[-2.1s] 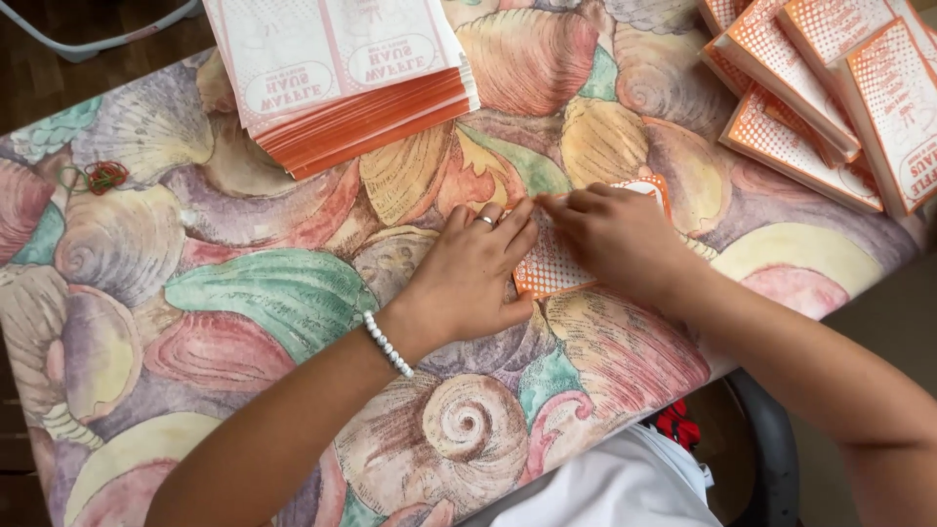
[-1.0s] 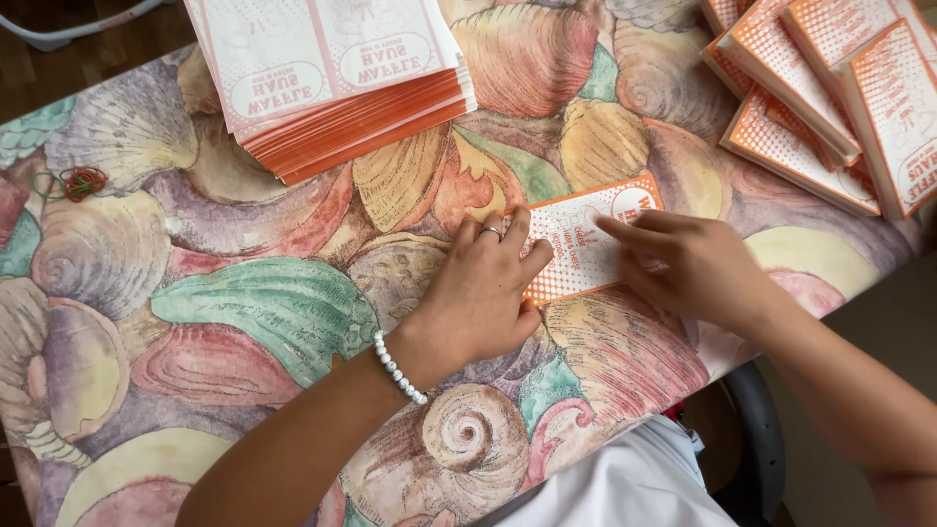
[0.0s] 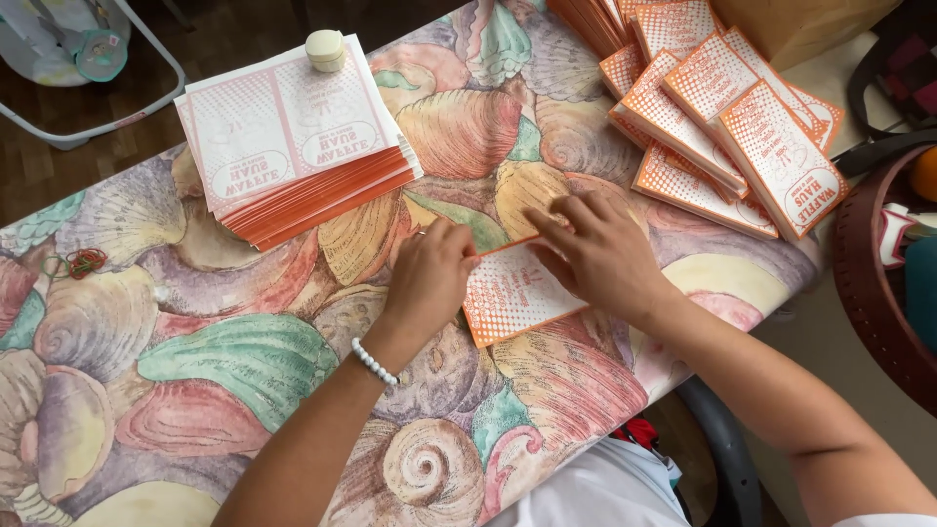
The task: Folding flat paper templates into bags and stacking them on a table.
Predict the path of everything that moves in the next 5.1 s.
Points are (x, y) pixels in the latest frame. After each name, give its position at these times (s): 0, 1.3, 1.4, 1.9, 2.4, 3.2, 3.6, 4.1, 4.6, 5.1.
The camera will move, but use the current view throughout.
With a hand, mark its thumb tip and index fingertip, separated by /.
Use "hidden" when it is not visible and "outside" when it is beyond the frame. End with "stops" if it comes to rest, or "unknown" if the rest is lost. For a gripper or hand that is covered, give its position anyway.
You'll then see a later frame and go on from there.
folded orange-and-white Waffle Haus paper bags: (533, 284) hidden hidden hidden hidden hidden (731, 122) stops
bunch of Waffle Haus paper bag templates: (284, 120) (284, 120) (284, 120) (274, 103) (279, 111) (290, 107) (288, 110) (282, 114) (280, 123) (278, 131)
left hand: (480, 263)/(469, 263) (264, 203)/(230, 148) (271, 200)/(249, 159) (252, 169)/(242, 168) (240, 167)/(197, 156) (206, 154)/(205, 157) (230, 157)/(215, 157) (246, 182)/(228, 169) (244, 175)/(214, 159) (255, 178)/(150, 113)
right hand: (535, 245)/(527, 222) (666, 32)/(683, 21) (516, 62)/(524, 23) (287, 157)/(287, 166) (275, 149)/(294, 153) (282, 159)/(269, 150) (274, 174)/(283, 158) (274, 140)/(278, 129) (267, 158)/(252, 142) (270, 130)/(243, 80)

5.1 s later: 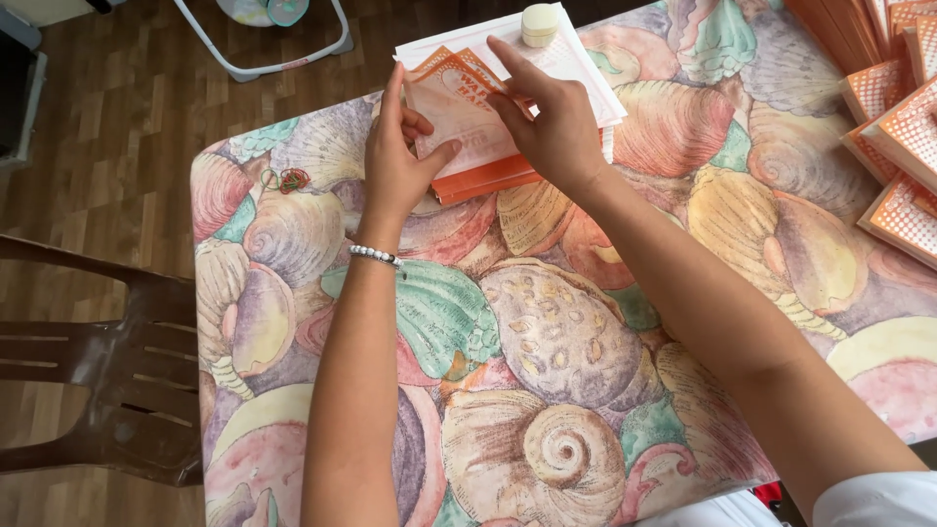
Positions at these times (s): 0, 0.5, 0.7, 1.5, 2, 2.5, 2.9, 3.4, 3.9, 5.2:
bunch of Waffle Haus paper bag templates: (495, 100) (500, 102) (500, 90) (610, 142) (672, 191) (670, 182) (667, 186) (660, 183) (665, 184) (645, 351)
small cream-colored jar: (540, 25) (539, 39) (546, 28) (563, 26) (579, 25) (579, 25) (579, 25) (579, 25) (579, 25) hidden
left hand: (456, 142)/(395, 64) (428, 132)/(441, 116) (437, 134)/(437, 122) (496, 161)/(514, 125) (577, 188)/(555, 148) (567, 185)/(570, 195) (562, 191)/(559, 210) (550, 192)/(561, 180) (554, 195)/(569, 191) (543, 274)/(550, 263)
right hand: (494, 98)/(492, 46) (515, 61)/(523, 25) (530, 32)/(525, 21) (766, 116)/(674, 59) (730, 197)/(749, 127) (719, 193)/(782, 107) (719, 195)/(777, 114) (703, 193)/(747, 155) (715, 199)/(740, 157) (609, 268)/(607, 268)

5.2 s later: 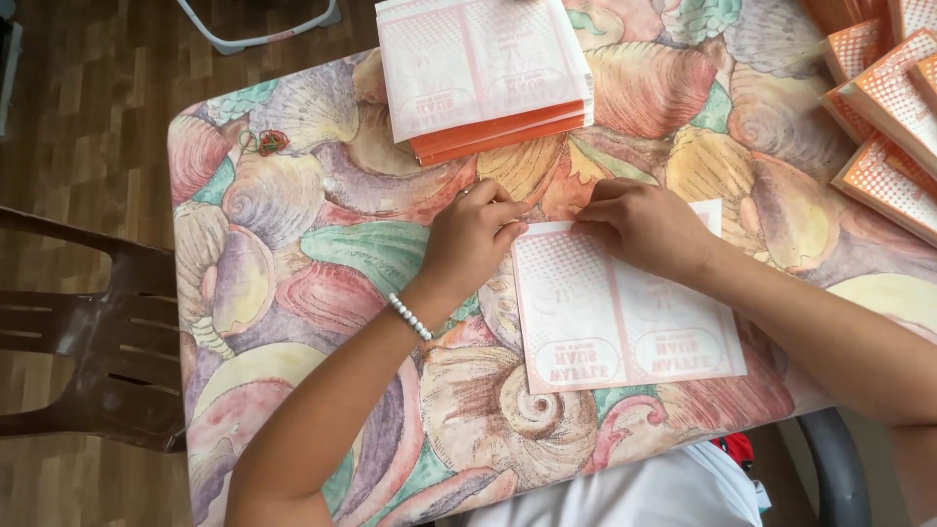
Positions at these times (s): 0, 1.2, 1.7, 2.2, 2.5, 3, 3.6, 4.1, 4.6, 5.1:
left hand: (521, 228)/(528, 217) (529, 223)/(539, 222) (533, 240)/(531, 245) (537, 237)/(530, 242) (528, 240)/(519, 247) (542, 264)/(558, 232) (536, 262)/(564, 229) (539, 266)/(571, 233) (534, 263)/(572, 230) (553, 264)/(569, 235)
right hand: (586, 222)/(584, 223) (597, 225)/(602, 232) (596, 234)/(605, 240) (596, 242)/(581, 235) (595, 244)/(579, 235) (601, 242)/(609, 245) (627, 238)/(634, 239) (654, 238)/(657, 240) (705, 229)/(710, 241) (701, 235)/(677, 218)

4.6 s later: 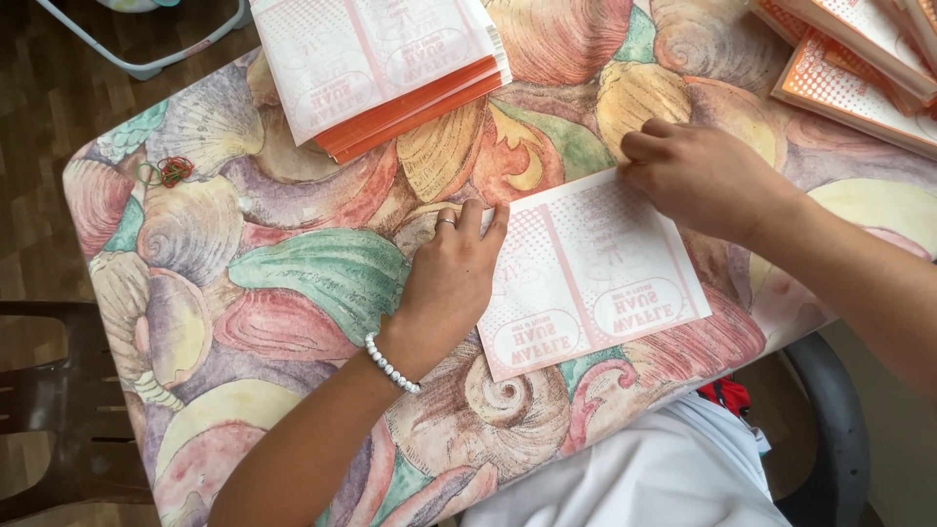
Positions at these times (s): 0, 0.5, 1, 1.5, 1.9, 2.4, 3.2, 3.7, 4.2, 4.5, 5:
bunch of Waffle Haus paper bag templates: (575, 272) (575, 269) (574, 272) (578, 271) (575, 268) (567, 278) (566, 271) (567, 277) (623, 216) (608, 202) (574, 210)
left hand: (467, 248)/(500, 205) (487, 244)/(497, 210) (473, 242)/(511, 202) (489, 236)/(538, 194) (492, 238)/(535, 195) (455, 248)/(492, 220) (478, 242)/(475, 222) (561, 230)/(540, 197) (544, 197)/(519, 195) (515, 210)/(516, 209) (507, 203)/(507, 217)
right hand: (640, 175)/(648, 187) (637, 182)/(609, 169) (636, 184)/(607, 176) (641, 181)/(627, 180) (690, 164)/(664, 172) (602, 206)/(599, 203) (620, 181)/(623, 187) (635, 183)/(616, 171) outside outside (459, 151)/(456, 103)

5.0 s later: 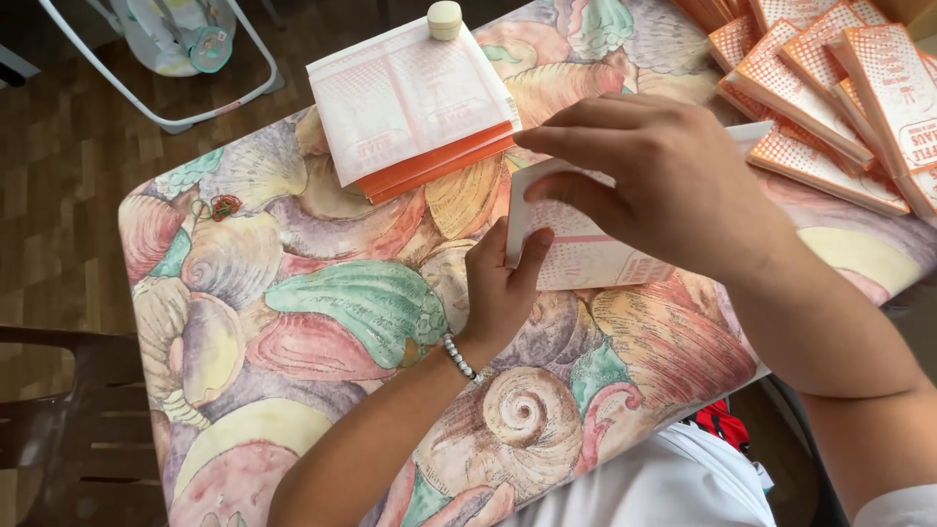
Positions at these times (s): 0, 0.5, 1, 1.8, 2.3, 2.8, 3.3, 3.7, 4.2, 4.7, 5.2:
bunch of Waffle Haus paper bag templates: (600, 242) (596, 307) (586, 297) (582, 290) (582, 296) (584, 298) (583, 300) (587, 302) (596, 306) stops
left hand: (545, 234)/(541, 249) (530, 295)/(524, 284) (507, 288)/(491, 253) (507, 289)/(482, 246) (507, 287)/(486, 241) (509, 290)/(486, 245) (506, 290)/(479, 231) (508, 286)/(503, 224) (518, 289)/(518, 238) (518, 287)/(523, 238) (520, 280)/(529, 233)
right hand: (530, 184)/(526, 151) (514, 204)/(514, 202) (490, 240)/(484, 233) (495, 242)/(499, 244) (504, 247)/(510, 248) (518, 248)/(528, 254) (514, 248)/(523, 253) (552, 235)/(552, 242) (612, 233)/(585, 225) (616, 235)/(568, 224) (611, 238)/(567, 223)

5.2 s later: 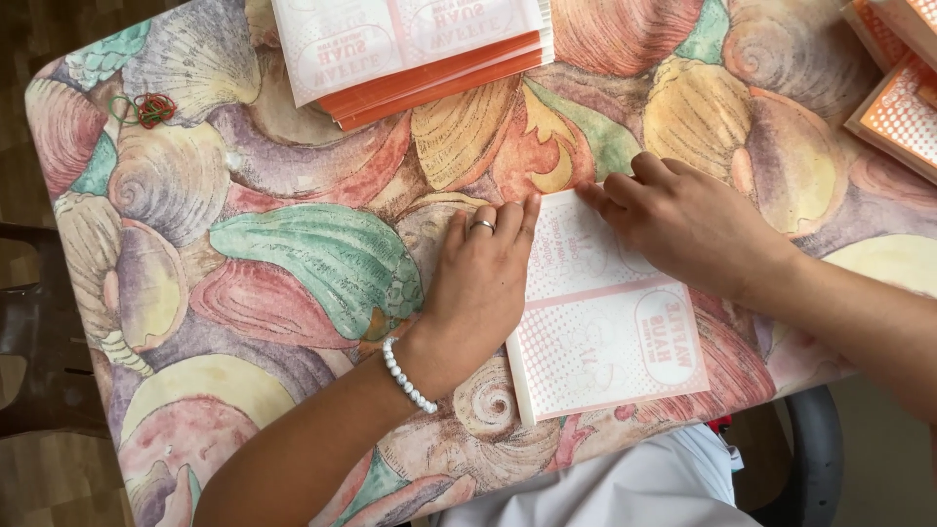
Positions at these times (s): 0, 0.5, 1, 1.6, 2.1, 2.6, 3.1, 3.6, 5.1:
bunch of Waffle Haus paper bag templates: (600, 293) (601, 294) (601, 293) (593, 291) (615, 264) (647, 139) (638, 156) (600, 197) (591, 200)
left hand: (512, 253)/(534, 193) (516, 248)/(552, 195) (517, 245)/(545, 200) (524, 214)/(504, 198) (523, 186)/(521, 188) (527, 162)/(530, 131) (521, 160)/(530, 147) (495, 137)/(495, 112) (512, 150)/(513, 122)
right hand: (636, 210)/(584, 184) (630, 204)/(608, 196) (625, 199)/(609, 196) (644, 191)/(656, 195) (637, 168)/(653, 99) (681, 123)/(716, 91) (666, 135)/(693, 108) (684, 163)/(681, 131) unknown

